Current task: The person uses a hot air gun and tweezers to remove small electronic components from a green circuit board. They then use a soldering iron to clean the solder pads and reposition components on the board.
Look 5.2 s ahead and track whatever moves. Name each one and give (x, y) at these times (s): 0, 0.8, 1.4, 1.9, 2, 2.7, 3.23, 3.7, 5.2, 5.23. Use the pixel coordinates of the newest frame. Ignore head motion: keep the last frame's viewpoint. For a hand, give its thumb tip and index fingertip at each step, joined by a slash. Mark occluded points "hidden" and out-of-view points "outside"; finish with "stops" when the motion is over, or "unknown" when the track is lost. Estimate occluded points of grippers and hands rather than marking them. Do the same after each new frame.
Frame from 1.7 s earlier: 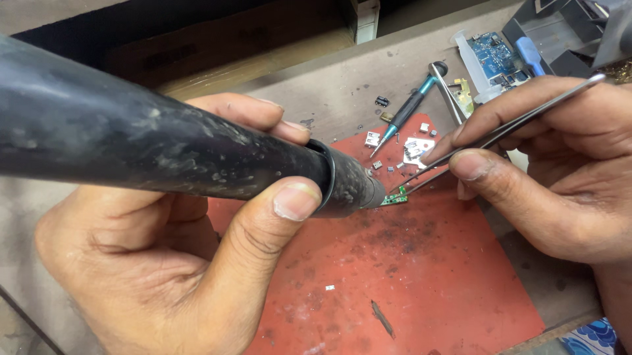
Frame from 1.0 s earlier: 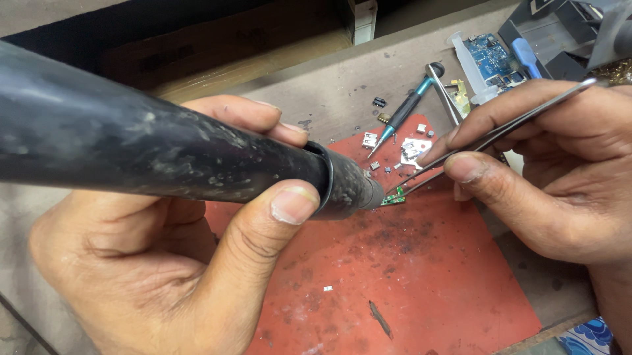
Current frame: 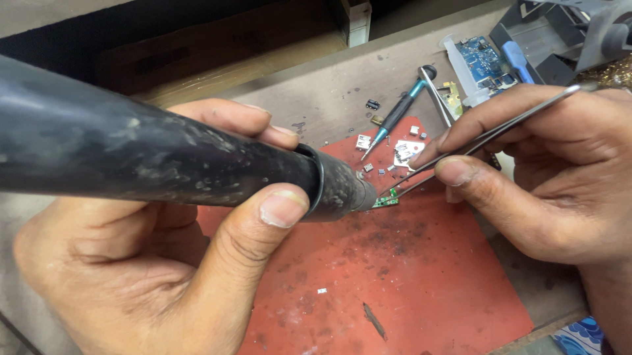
long metal tweezers: (482, 141) (484, 143) (482, 145) (483, 146) (483, 146) (482, 147) (484, 147) (485, 149) (495, 145) (495, 145)
left hand: (294, 185)/(257, 164) (295, 183)/(255, 153) (297, 186)/(259, 157) (297, 185)/(263, 158) (298, 184)/(264, 158) (299, 184)/(265, 158) (296, 189)/(259, 151) (298, 185)/(260, 143) stops

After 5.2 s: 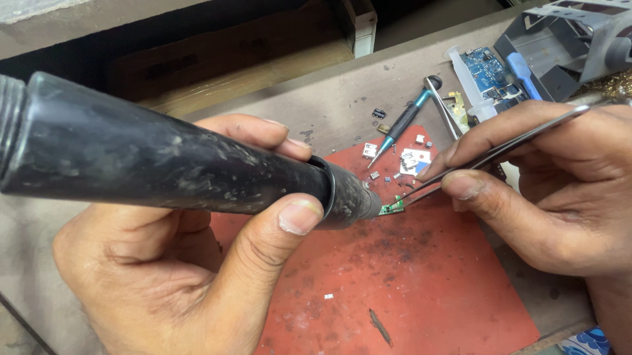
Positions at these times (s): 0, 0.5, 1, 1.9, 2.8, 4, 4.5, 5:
black hot air gun: (200, 169) (199, 169) (199, 170) (195, 169) (178, 162) (173, 157) stops
long metal tweezers: (492, 153) (486, 155) (487, 153) (513, 123) (514, 130) (508, 182) (510, 205) (503, 249)
left hand: (309, 192)/(275, 156) (308, 192)/(274, 156) (308, 194)/(273, 154) (304, 194)/(268, 153) (282, 176)/(249, 153) (278, 173)/(248, 144) (279, 175)/(250, 147) (281, 173)/(253, 152)
right hand: (449, 173)/(451, 156) (447, 176)/(449, 153) (449, 170)/(450, 153) (470, 140)/(480, 118) (490, 135)/(514, 110) (472, 187)/(487, 157) (467, 208)/(480, 183) (444, 232)/(469, 218)

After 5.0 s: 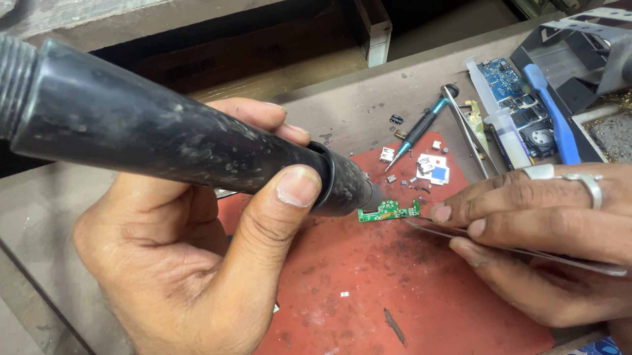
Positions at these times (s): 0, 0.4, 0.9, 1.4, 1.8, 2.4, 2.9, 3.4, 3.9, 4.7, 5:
black hot air gun: (202, 145) (203, 146) (180, 141) (182, 135) (186, 141) (205, 151) (196, 149) (186, 144) (190, 143) (207, 153) (207, 155)
long metal tweezers: (515, 248) (514, 259) (514, 222) (522, 186) (520, 181) (521, 174) (523, 174) (525, 162) stops
small green circuit board: (389, 212) (389, 212) (389, 208) (388, 207) (404, 230) stops
left hand: (299, 165)/(274, 146) (299, 168)/(274, 148) (283, 164)/(254, 130) (283, 150)/(255, 118) (292, 161)/(262, 124) (307, 176)/(283, 141) (301, 172)/(274, 127) (286, 159)/(259, 137) (291, 159)/(265, 137) (317, 181)/(286, 155) (315, 183)/(283, 151)
right hand: (457, 231)/(481, 216) (447, 236)/(473, 227) (470, 216)/(494, 227) (479, 191)/(496, 177) (479, 187)/(498, 166) (480, 180)/(505, 155) (478, 182)/(501, 156) (488, 173)/(514, 136) (488, 173)/(513, 142) (485, 177)/(508, 143) (483, 177)/(509, 143)

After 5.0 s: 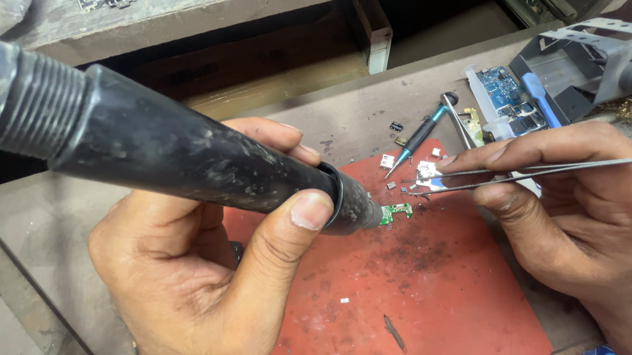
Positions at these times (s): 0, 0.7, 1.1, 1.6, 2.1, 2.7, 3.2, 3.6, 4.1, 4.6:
black hot air gun: (214, 163) (209, 161) (208, 162) (205, 162) (168, 179) (167, 348) (347, 285) (367, 264) (363, 224) (297, 235)
long metal tweezers: (519, 174) (524, 170) (525, 167) (561, 158) (614, 162) outside (489, 181) (318, 193) (305, 178) (216, 240)
left hand: (319, 191)/(288, 159) (315, 184)/(287, 155) (313, 184)/(284, 143) (307, 184)/(281, 160) (320, 207)/(274, 156) (292, 289)/(209, 241) outside/(314, 252) (402, 345)/(310, 238) (313, 323)/(290, 253) (110, 298)/(99, 265)
right hand: (481, 185)/(506, 152) (490, 180)/(517, 145) (494, 180)/(522, 142) (538, 170)/(560, 140) outside outside/(619, 153) (444, 264)/(346, 238) (472, 245)/(363, 244) (458, 251)/(373, 191) outside/(255, 262)

